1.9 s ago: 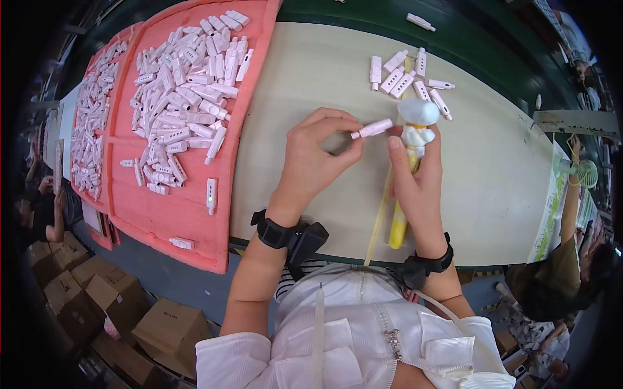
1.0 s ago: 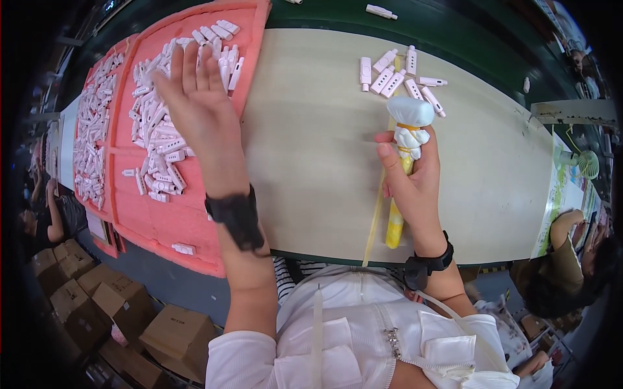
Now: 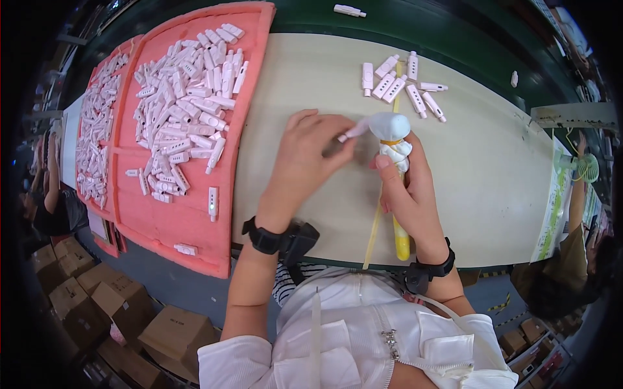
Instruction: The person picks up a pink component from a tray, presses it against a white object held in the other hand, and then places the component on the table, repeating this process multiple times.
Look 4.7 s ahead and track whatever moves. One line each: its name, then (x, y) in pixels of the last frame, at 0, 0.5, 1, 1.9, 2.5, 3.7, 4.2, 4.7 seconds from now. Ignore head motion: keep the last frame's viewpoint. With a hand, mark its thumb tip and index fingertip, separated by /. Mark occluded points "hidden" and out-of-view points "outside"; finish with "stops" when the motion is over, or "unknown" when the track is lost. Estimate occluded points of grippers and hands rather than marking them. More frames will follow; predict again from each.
yellow-handled mallet with white wrapped head: (396, 170) (401, 170) (410, 161) (406, 165) (407, 161) (399, 171) (412, 159) (411, 160)
pink plastic component: (355, 131) (364, 130) (380, 148) (370, 149) hidden hidden hidden hidden
pink plastic component: (349, 11) (349, 11) (349, 11) (349, 11) (276, 7) (366, 134) (378, 143) (386, 147)
left hand: (350, 140)/(349, 124) (353, 145)/(350, 135) (367, 159)/(366, 143) (356, 156)/(358, 140) (280, 3)/outside (353, 146)/(350, 135) (365, 156)/(362, 143) (374, 160)/(375, 143)
right hand: (381, 160)/(389, 128) (382, 162)/(395, 127) (388, 149)/(403, 124) (392, 150)/(397, 128) (394, 148)/(398, 126) (384, 164)/(390, 131) (391, 145)/(406, 120) (388, 147)/(408, 121)

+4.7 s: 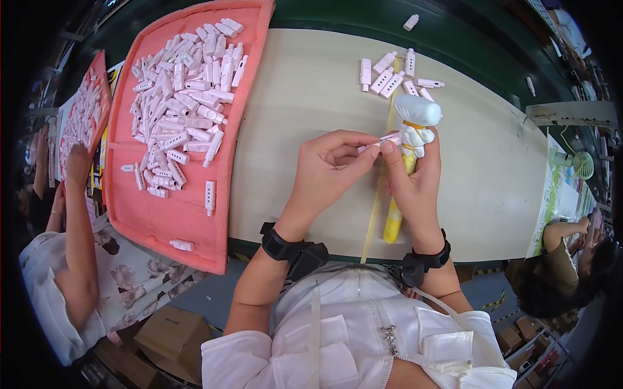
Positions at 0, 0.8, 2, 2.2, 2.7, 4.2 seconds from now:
yellow-handled mallet with white wrapped head: (410, 154) (405, 152) (376, 170) (399, 158) (408, 156) (390, 158)
pink plastic component: (411, 21) (386, 10) (347, 136) (365, 131) (385, 139) hidden
pink plastic component: (365, 74) (365, 74) (365, 74) (365, 74) (365, 74) (361, 126)
left hand: (373, 154)/(374, 137) (390, 9)/outside (349, 142)/(349, 129) (352, 144)/(351, 130) (370, 152)/(369, 140) (362, 134)/(361, 122)
right hand: (387, 141)/(407, 116) (383, 142)/(399, 117) (368, 156)/(380, 119) (377, 148)/(397, 113) (385, 142)/(412, 110) (382, 144)/(384, 122)

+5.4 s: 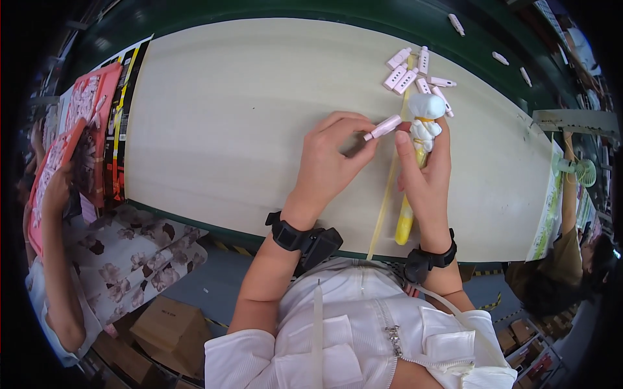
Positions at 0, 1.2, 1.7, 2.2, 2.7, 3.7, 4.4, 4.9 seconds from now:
yellow-handled mallet with white wrapped head: (420, 153) (418, 155) (409, 155) (405, 155) (411, 152) (390, 165) (423, 152) (420, 154)
pink plastic component: (385, 126) (390, 141) hidden hidden hidden hidden hidden hidden
pink plastic component: (456, 24) (456, 24) (456, 24) (456, 24) outside (359, 133) (400, 136) (204, 71)
right hand: (403, 135)/(418, 109) (403, 139)/(419, 108) (397, 143)/(415, 106) (393, 145)/(413, 107) (399, 142)/(423, 106) (382, 153)/(391, 120) (404, 137)/(425, 111) (403, 138)/(418, 111)

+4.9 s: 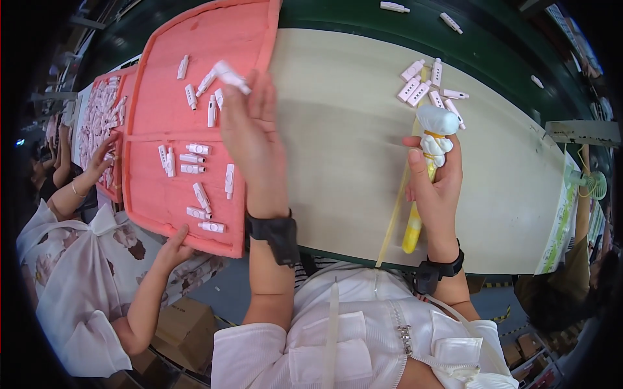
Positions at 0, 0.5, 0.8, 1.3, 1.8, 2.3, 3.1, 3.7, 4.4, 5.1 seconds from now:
yellow-handled mallet with white wrapped head: (431, 163) (442, 163) (438, 163) (423, 166) (407, 175) (408, 178) (431, 162) (423, 164) (417, 162) (408, 164)
pink plastic component: (232, 77) (220, 86) stops
pink plastic component: (409, 88) (409, 88) (404, 90) (373, 110) (379, 139) (382, 138) (406, 148) (202, 51) stops
pink plastic component: (394, 7) (394, 7) (394, 7) (394, 7) (394, 7) (394, 7) (394, 7) (394, 7) outside (411, 60)
pink plastic component: (451, 22) (451, 22) (451, 22) (451, 22) (451, 22) (451, 22) (451, 22) (451, 22) outside (420, 68)
pink plastic component: (413, 70) (413, 70) (398, 73) (402, 90) stops
left hand: (233, 90)/(241, 76) (405, 72)/(399, 56) (396, 82)/(392, 67) (365, 112)/(374, 97) (377, 144)/(378, 128) (378, 146)/(378, 134) (395, 157)/(398, 144) outside outside (415, 19)/(408, 3)
right hand: (415, 147)/(431, 123) (434, 140)/(447, 119) (426, 142)/(442, 119) (412, 149)/(424, 123) (399, 160)/(405, 130) (398, 166)/(409, 133) (412, 146)/(431, 122) (401, 155)/(425, 123) (399, 158)/(420, 122) (394, 161)/(416, 122)

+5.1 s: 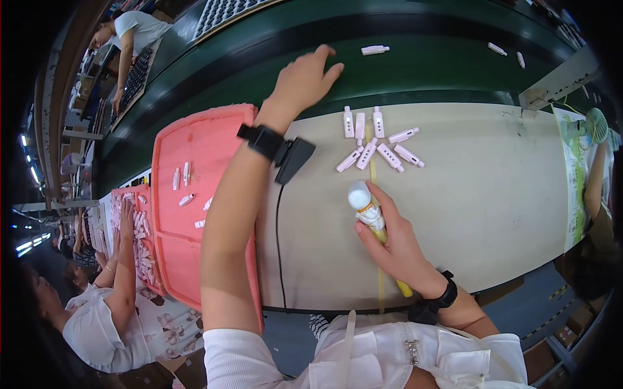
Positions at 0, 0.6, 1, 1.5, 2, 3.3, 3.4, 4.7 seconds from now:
yellow-handled mallet with white wrapped head: (374, 226) (392, 218) (379, 232) (375, 234) (396, 214) stops
pink plastic component: (349, 122) (349, 122) (349, 122) (349, 122) (349, 122) (350, 124) (349, 123) (367, 207)
pink plastic component: (375, 50) (337, 109) (338, 213) (333, 217) (347, 219) (187, 206) stops
left hand: (343, 71)/(333, 55) (330, 110)/(324, 101) (351, 206)/(343, 197) (355, 209)/(351, 202) (360, 216)/(361, 205) (340, 115)/(353, 105) (336, 126)/(344, 117) (358, 218)/(356, 209)
right hand: (360, 227)/(371, 183) (375, 216)/(386, 176) (368, 223)/(368, 193) (366, 224)/(367, 196) (374, 204)/(387, 176) (369, 210)/(389, 171) (371, 208)/(389, 169) (373, 204)/(385, 176)

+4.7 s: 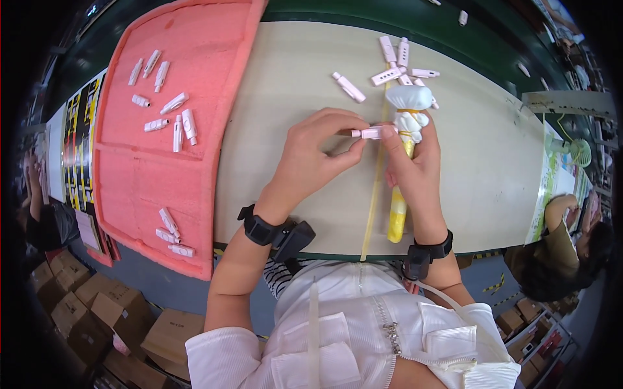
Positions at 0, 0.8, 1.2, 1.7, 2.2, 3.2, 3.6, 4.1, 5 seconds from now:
yellow-handled mallet with white wrapped head: (407, 146) (407, 145) (400, 149) (383, 158) (407, 144) (401, 145) (399, 146) (407, 148) (392, 161)
pink plastic component: (374, 132) (247, 51) (205, 47) stops
pink plastic component: (349, 87) (349, 87) (353, 86) (353, 112) (372, 121) (152, 71) stops
pink plastic component: (435, 1) (435, 1) (435, 1) (435, 1) (435, 1) (435, 1) outside (353, 40) (360, 123)
left hand: (361, 142)/(364, 129) (260, 78)/(260, 63) (335, 88)/(342, 66) (345, 124)/(340, 117) (357, 131)/(356, 118) (261, 32)/(264, 25) outside (335, 51)/(329, 34) (352, 135)/(349, 125)
right hand: (387, 128)/(399, 105) (381, 134)/(404, 100) (377, 137)/(398, 103) (372, 143)/(382, 106) (386, 124)/(399, 99) (379, 132)/(403, 99) (376, 137)/(403, 102) (387, 139)/(405, 106) (384, 146)/(392, 113)

